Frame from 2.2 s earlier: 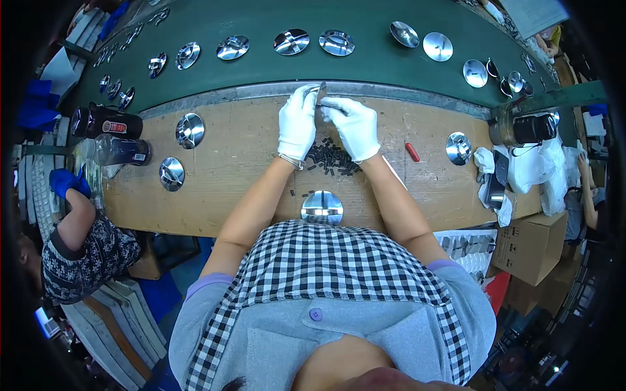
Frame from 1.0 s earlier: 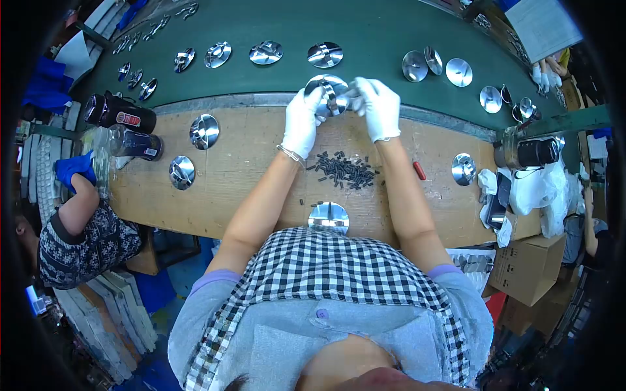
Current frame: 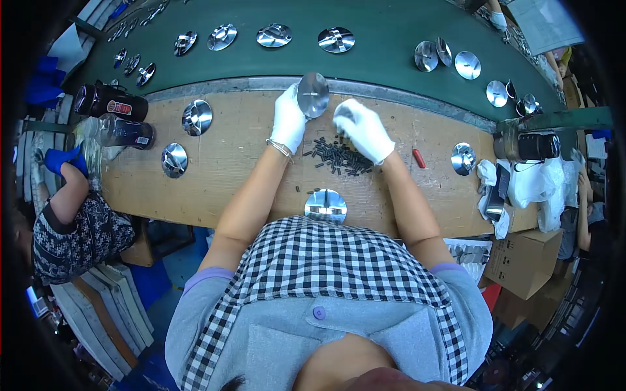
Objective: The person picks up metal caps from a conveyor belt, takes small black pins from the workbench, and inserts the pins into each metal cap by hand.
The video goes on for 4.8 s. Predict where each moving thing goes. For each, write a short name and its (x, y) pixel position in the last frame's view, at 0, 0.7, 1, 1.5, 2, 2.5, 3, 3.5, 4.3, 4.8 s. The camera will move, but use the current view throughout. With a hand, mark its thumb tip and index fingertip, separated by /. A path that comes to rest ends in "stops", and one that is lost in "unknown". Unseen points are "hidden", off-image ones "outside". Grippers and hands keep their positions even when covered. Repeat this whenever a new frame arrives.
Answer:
shiny round metal cap: (313, 95) (325, 100) (324, 97) (335, 101) (335, 105) (333, 101) (334, 101) (338, 104) (346, 110) (347, 110)
left hand: (304, 87)/(317, 82) (321, 93)/(324, 88) (331, 107)/(334, 98) (345, 113)/(346, 108) (342, 112)/(341, 103) (345, 111)/(344, 104) (340, 109)/(339, 100) (339, 111)/(339, 101) (350, 116)/(349, 104) (343, 112)/(347, 108)
right hand: (338, 125)/(336, 121) (336, 103)/(335, 95) (350, 97)/(350, 93) (360, 91)/(351, 101) (354, 103)/(346, 103) (363, 93)/(349, 98) (360, 100)/(348, 98) (361, 104)/(351, 101) (360, 108)/(356, 110) (360, 109)/(353, 111)

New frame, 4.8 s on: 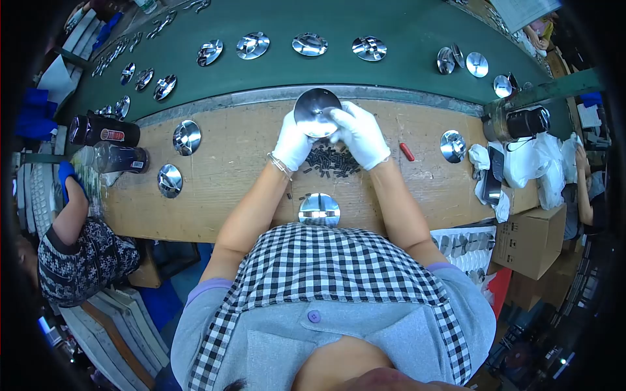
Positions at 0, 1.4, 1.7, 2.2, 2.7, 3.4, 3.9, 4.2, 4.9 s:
shiny round metal cap: (318, 112) (429, 48) stops
shiny round metal cap: (370, 49) (365, 48) (309, 87) (304, 100) (293, 102) (305, 109) (308, 111) (325, 103) (416, 45)
shiny round metal cap: (309, 44) (309, 44) (309, 44) (309, 44) (309, 44) (309, 44) (309, 44) (309, 44) (324, 49)
left hand: (323, 115)/(327, 111) (315, 87)/(319, 98) (306, 82)/(310, 85) (308, 93)/(302, 86) (291, 97)/(301, 91) (310, 102)/(313, 93) (312, 105)/(317, 96) (316, 100)/(318, 94) (306, 92)/(304, 86)
right hand: (338, 110)/(332, 113) (365, 54)/(369, 55) (336, 80)/(333, 83) (325, 100)/(323, 97) (330, 140)/(331, 132) (327, 116)/(324, 111) (330, 112)/(327, 108) (347, 103)/(343, 107) (332, 62)/(336, 68)

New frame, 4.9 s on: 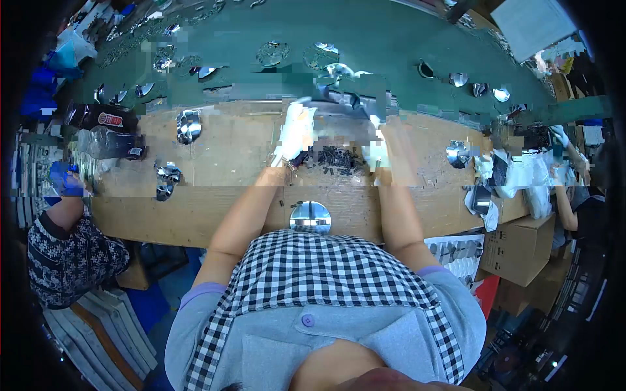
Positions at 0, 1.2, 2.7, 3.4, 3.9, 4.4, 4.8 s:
shiny round metal cap: (339, 73) (284, 119) (319, 126) (426, 72) stops
shiny round metal cap: (324, 53) (324, 53) (324, 53) (340, 61) (310, 110) (285, 123) (285, 126)
left hand: (313, 109)/(312, 102) (281, 110)/(287, 100) (317, 113)/(322, 104) (311, 112)/(312, 109) (298, 100)/(310, 104) (285, 108)/(289, 101) (284, 116)/(292, 109)
right hand: (341, 82)/(345, 87) (311, 135)/(310, 135) (345, 114)/(349, 106) (344, 65)/(346, 58) (343, 106)/(340, 98) (312, 143)/(308, 140) (314, 138)/(314, 135)

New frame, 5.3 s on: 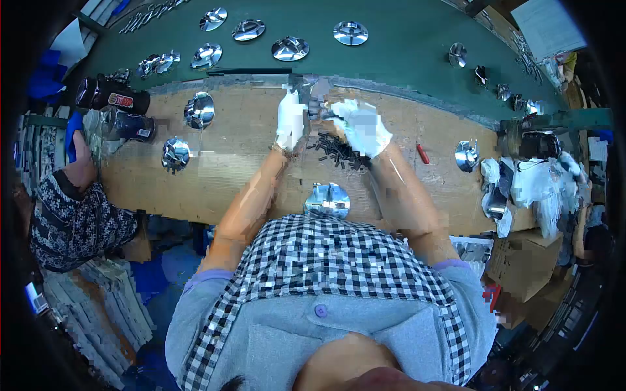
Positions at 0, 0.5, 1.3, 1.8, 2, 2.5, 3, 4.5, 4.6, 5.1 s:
shiny round metal cap: (315, 96) (323, 99) (462, 65) stops
shiny round metal cap: (350, 33) (350, 33) (351, 42) (330, 93) (334, 88) (305, 99) (320, 102) (412, 50) stops
shiny round metal cap: (290, 49) (290, 49) (290, 49) (290, 49) (290, 49) (290, 49) (290, 49) (319, 87) (323, 88) (301, 99)
left hand: (311, 92)/(317, 86) (322, 97)/(329, 89) (320, 88)/(324, 86) (313, 80)/(324, 87) (312, 83)/(310, 79) (296, 88)/(307, 85) (314, 92)/(318, 82) (308, 77)/(314, 77) (308, 78)/(316, 79) (299, 81)/(303, 78)
right hand: (331, 106)/(328, 98) (353, 94)/(353, 89) (352, 48)/(359, 49) (358, 83)/(353, 84) (343, 88)/(340, 87) (327, 136)/(326, 128) (331, 108)/(328, 99) (353, 75)/(348, 75) (349, 82)/(346, 81) (323, 122)/(321, 114)

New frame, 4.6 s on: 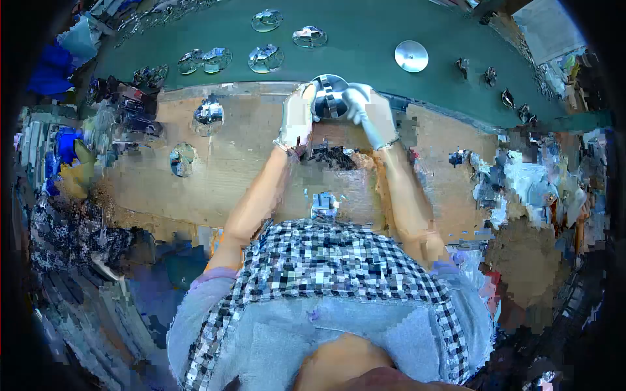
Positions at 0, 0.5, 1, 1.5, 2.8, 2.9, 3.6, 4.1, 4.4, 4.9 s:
shiny round metal cap: (330, 96) (308, 107) (312, 106) (322, 111) (365, 48) stops
shiny round metal cap: (310, 37) (310, 37) (310, 37) (310, 37) (245, 69) (246, 81) (258, 104) stops
left hand: (315, 85)/(323, 87) (306, 89)/(311, 85) (300, 94)/(312, 87) (314, 94)/(317, 89) (303, 92)/(299, 83) (304, 94)/(302, 88) (292, 93)/(294, 87) (288, 96)/(297, 88) (292, 99)/(299, 90) (298, 98)/(305, 94)
right hand: (355, 90)/(352, 89) (330, 129)/(328, 121) (331, 116)/(330, 113) (329, 111)/(327, 105) (307, 75)/(316, 80) (308, 85)/(315, 92) (322, 130)/(322, 126) (328, 136)/(332, 133) (331, 139)/(332, 133) (319, 116)/(318, 108)

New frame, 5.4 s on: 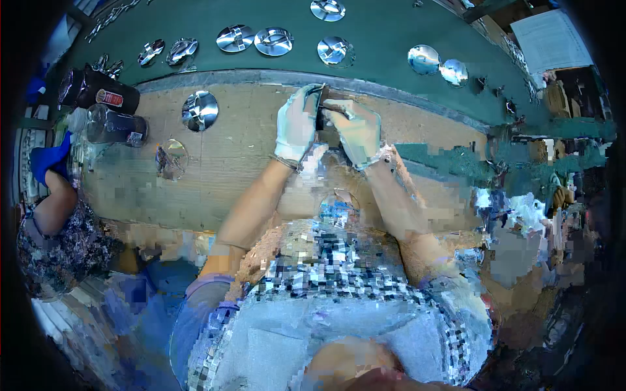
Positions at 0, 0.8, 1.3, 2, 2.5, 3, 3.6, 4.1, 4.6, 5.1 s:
shiny round metal cap: (320, 106) (421, 62) stops
shiny round metal cap: (334, 50) (334, 50) (319, 94) (310, 101) (314, 101) (319, 103) (317, 103) (334, 110) (420, 58) (420, 58)
shiny round metal cap: (328, 9) (328, 9) (328, 9) (328, 9) (328, 9) (328, 9) (328, 9) (328, 9) (389, 17) (365, 54)
left hand: (315, 96)/(317, 87) (319, 92)/(322, 88) (323, 91)/(322, 87) (310, 89)/(311, 80) (305, 89)/(314, 83) (306, 92)/(313, 85) (306, 92)/(309, 82) (321, 100)/(327, 90) (318, 95)/(320, 89) (330, 95)/(325, 83)
right hand: (329, 115)/(328, 104) (384, 61)/(381, 53) (342, 81)/(338, 82) (338, 127)/(336, 119) (341, 126)/(340, 123) (328, 108)/(324, 100) (327, 106)/(325, 98) (347, 107)/(340, 110) (379, 30)/(387, 24) (355, 60)/(357, 68)

